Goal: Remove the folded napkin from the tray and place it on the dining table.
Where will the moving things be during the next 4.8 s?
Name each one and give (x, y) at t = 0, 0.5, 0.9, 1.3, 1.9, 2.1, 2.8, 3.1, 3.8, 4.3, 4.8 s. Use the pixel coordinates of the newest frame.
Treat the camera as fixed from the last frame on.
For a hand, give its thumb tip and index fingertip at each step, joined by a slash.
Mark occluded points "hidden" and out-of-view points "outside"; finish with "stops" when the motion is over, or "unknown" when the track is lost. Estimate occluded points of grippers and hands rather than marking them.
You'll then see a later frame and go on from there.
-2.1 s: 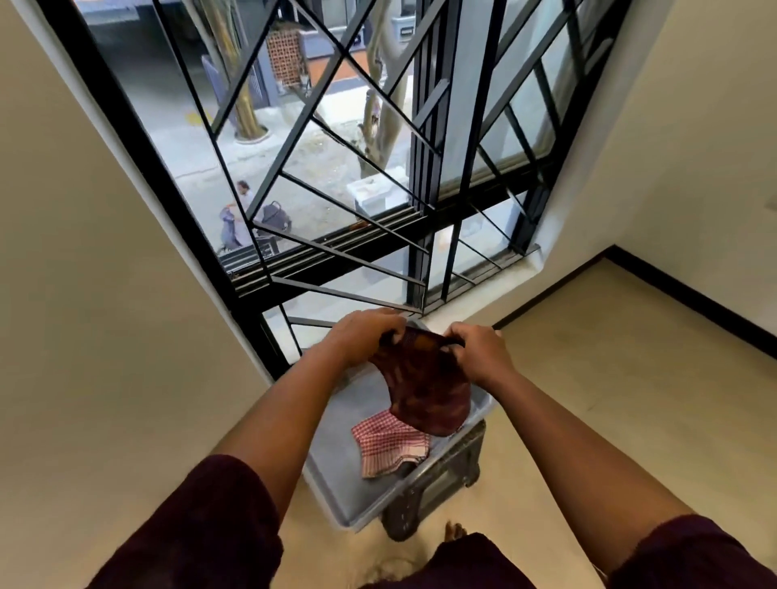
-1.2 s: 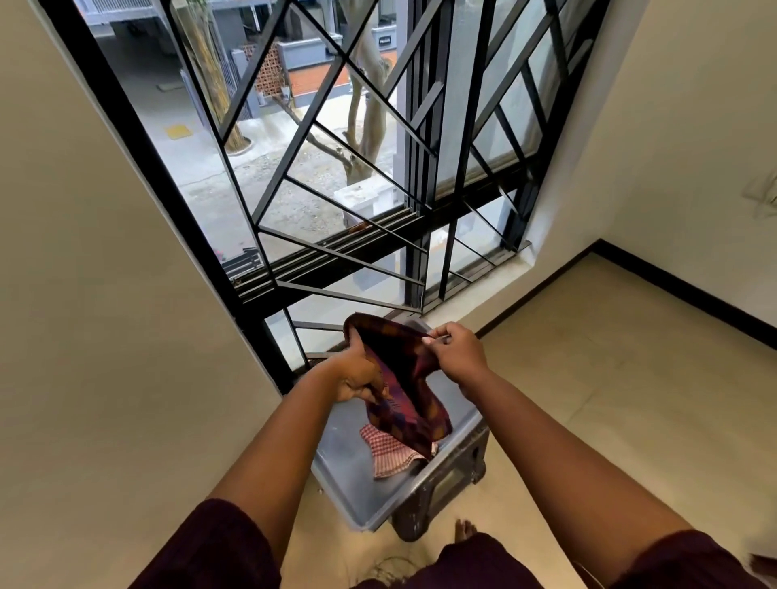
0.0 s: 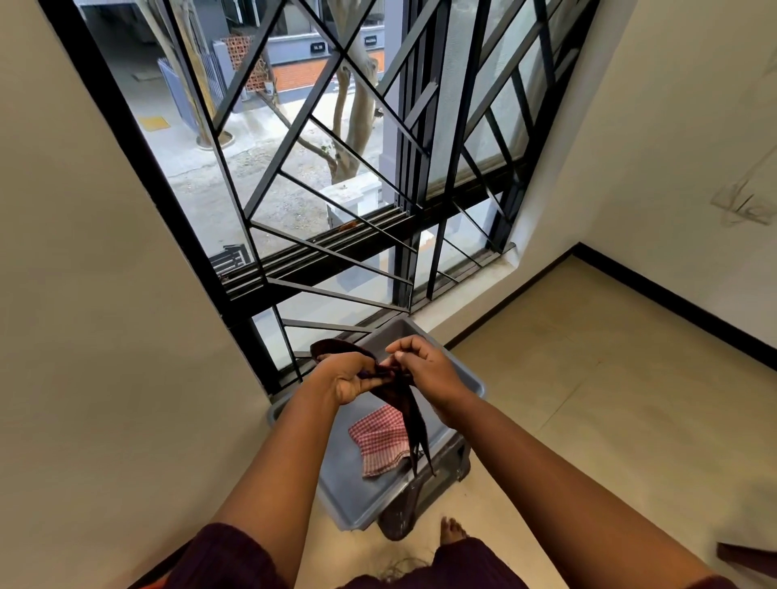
purple and orange checkered napkin: (403, 395) (396, 404) (395, 392) (383, 369) (386, 362) (387, 362) (375, 374) (377, 378) (371, 382) (375, 380) (374, 373)
left hand: (373, 374)/(376, 369) (371, 374)/(376, 365) (350, 358)/(325, 341) (323, 331)/(318, 328) (342, 338)/(339, 296) (342, 353)/(340, 301) (324, 362)/(327, 322) (321, 350)/(329, 337) (324, 341)/(330, 329) (321, 349)/(324, 332) (328, 364)/(325, 342)
right hand: (400, 355)/(388, 354) (391, 387)/(390, 366) (421, 352)/(403, 344) (444, 331)/(437, 323) (432, 349)/(444, 295) (432, 354)/(442, 283) (432, 357)/(428, 305) (434, 365)/(448, 301) (435, 363)/(426, 345) (443, 352)/(437, 346) (430, 373)/(431, 345)

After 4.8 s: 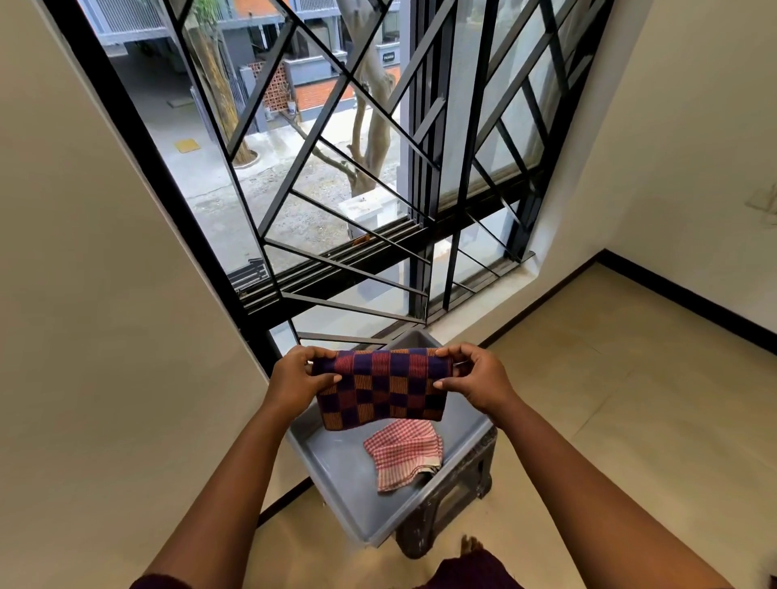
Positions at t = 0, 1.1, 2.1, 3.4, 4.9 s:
purple and orange checkered napkin: (382, 387) (393, 398) (390, 378) outside hidden
left hand: (337, 378)/(334, 356) (357, 435)/(388, 375) (376, 397)/(371, 362) outside unknown
right hand: (438, 388)/(439, 359) (440, 360)/(433, 357) (411, 388)/(418, 375) outside unknown

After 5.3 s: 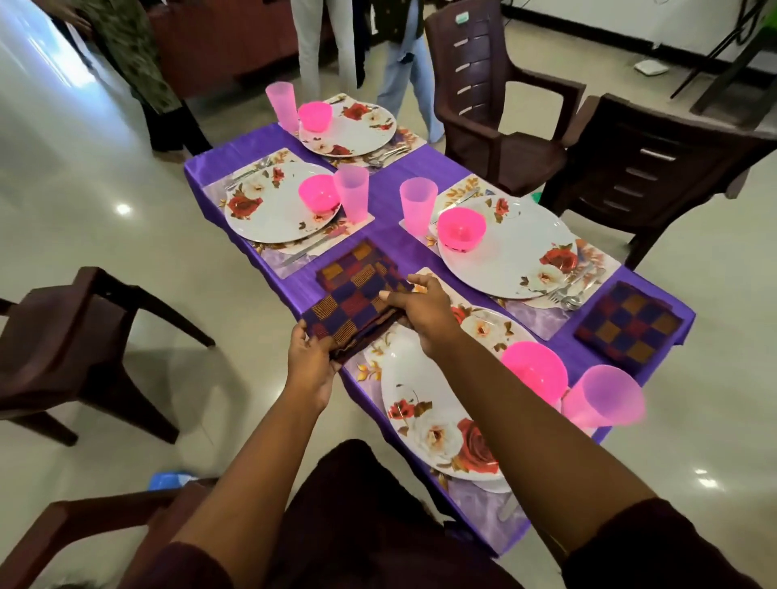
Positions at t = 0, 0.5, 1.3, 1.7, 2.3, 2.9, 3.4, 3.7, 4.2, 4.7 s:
purple and orange checkered napkin: (354, 308) (322, 245) (215, 169) (210, 137) (221, 142) (220, 142) (223, 134) (223, 134) hidden hidden
left hand: (337, 333)/(320, 311) (300, 267)/(285, 259) (191, 179)/(189, 170) (185, 150)/(190, 138) (203, 155)/(211, 148) (215, 146)/(219, 140) (251, 119)/(260, 82) (279, 151)/(306, 110) (326, 281)/(377, 257) (387, 445)/(462, 425)
right hand: (380, 295)/(404, 277) (338, 246)/(360, 228) (230, 167)/(245, 155) (228, 141)/(242, 132) (238, 144)/(242, 137) (229, 148)/(244, 137) (261, 162)/(274, 142) (285, 202)/(305, 194) (292, 352)/(302, 379) (340, 537)/outside

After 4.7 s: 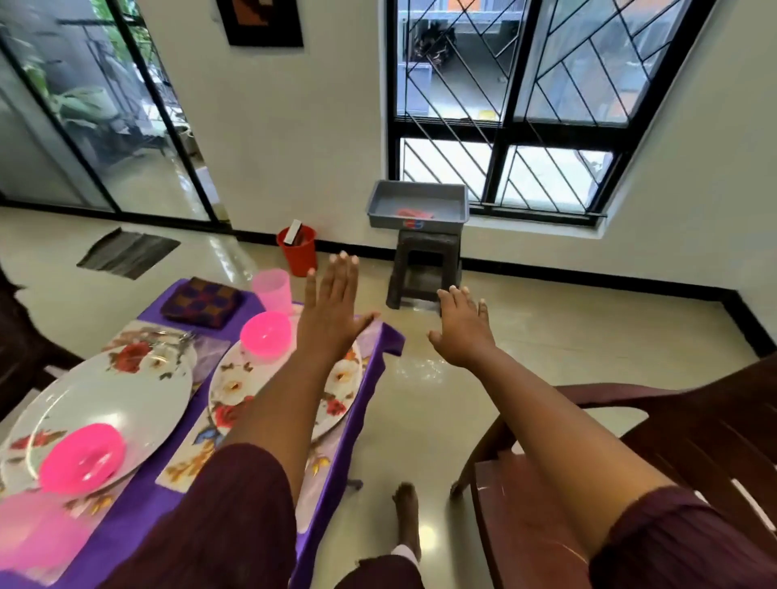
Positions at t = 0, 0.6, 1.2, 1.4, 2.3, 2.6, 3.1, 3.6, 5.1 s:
red and white gingham napkin: (414, 214) (414, 214) (414, 214) (414, 214) (414, 214) (415, 211) (412, 224) (422, 182) (451, 164)
left hand: (375, 305)/(347, 257) (425, 208)/(404, 185) (424, 187)/(405, 178) (433, 175)/(418, 169) (417, 188)/(410, 186) (412, 197)/(407, 195) (416, 204)/(411, 201) (425, 170)/(423, 164) (457, 131)/(450, 136)
right hand: (430, 327)/(442, 286) (459, 224)/(467, 200) (453, 190)/(458, 181) (457, 178)/(459, 172) (442, 187)/(442, 188) (430, 198)/(433, 200) (421, 212)/(426, 216) (425, 160)/(426, 159) (457, 138)/(452, 133)

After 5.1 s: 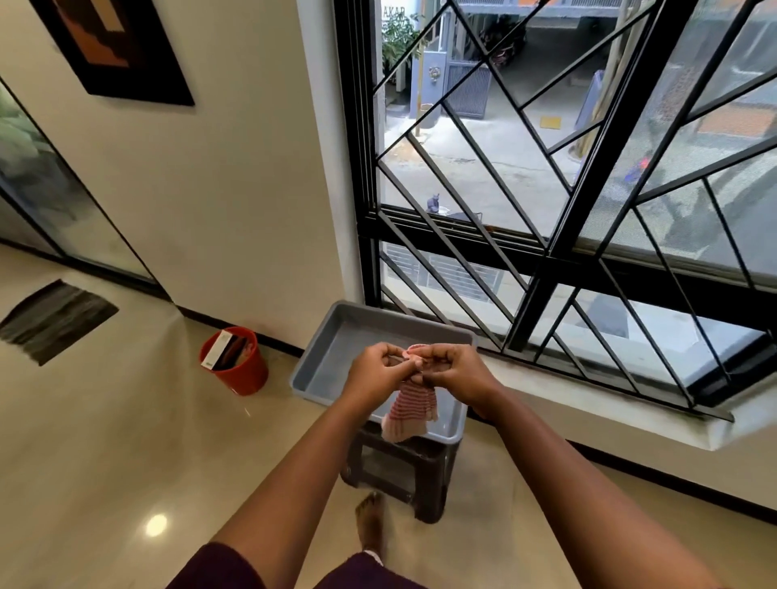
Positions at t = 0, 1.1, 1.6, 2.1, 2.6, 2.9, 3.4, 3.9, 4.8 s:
red and white gingham napkin: (410, 398) (406, 370) (405, 396) (406, 359) (402, 362) (382, 374) (332, 393) (255, 400) (10, 434)
left hand: (419, 360)/(408, 359) (363, 352)/(363, 345) (382, 331)/(402, 358) (373, 366)/(364, 339) (352, 332)/(358, 321) (360, 365)/(348, 328) (306, 409)/(282, 358) (214, 410)/(209, 396) outside
right hand: (417, 376)/(409, 358) (455, 359)/(445, 350) (395, 369)/(401, 360) (450, 326)/(452, 330) (455, 314)/(457, 313) (418, 382)/(420, 329) (366, 396)/(347, 374) (279, 368)/(263, 373) (21, 400)/(13, 399)

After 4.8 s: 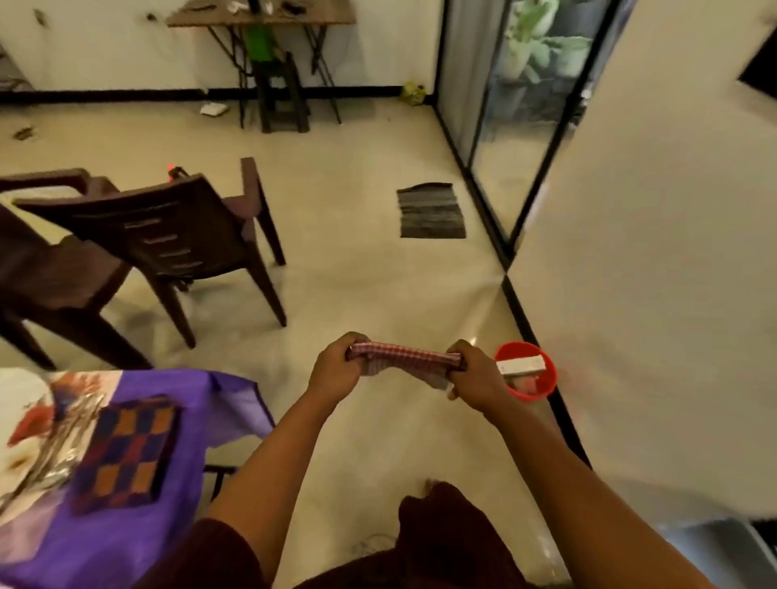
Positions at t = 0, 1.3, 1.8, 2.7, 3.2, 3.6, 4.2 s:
red and white gingham napkin: (406, 361) (46, 302) outside outside outside outside outside
left hand: (357, 359)/(368, 351) (16, 336)/outside outside outside outside outside outside
right hand: (446, 369)/(443, 362) (84, 279)/(46, 271) outside outside outside outside outside

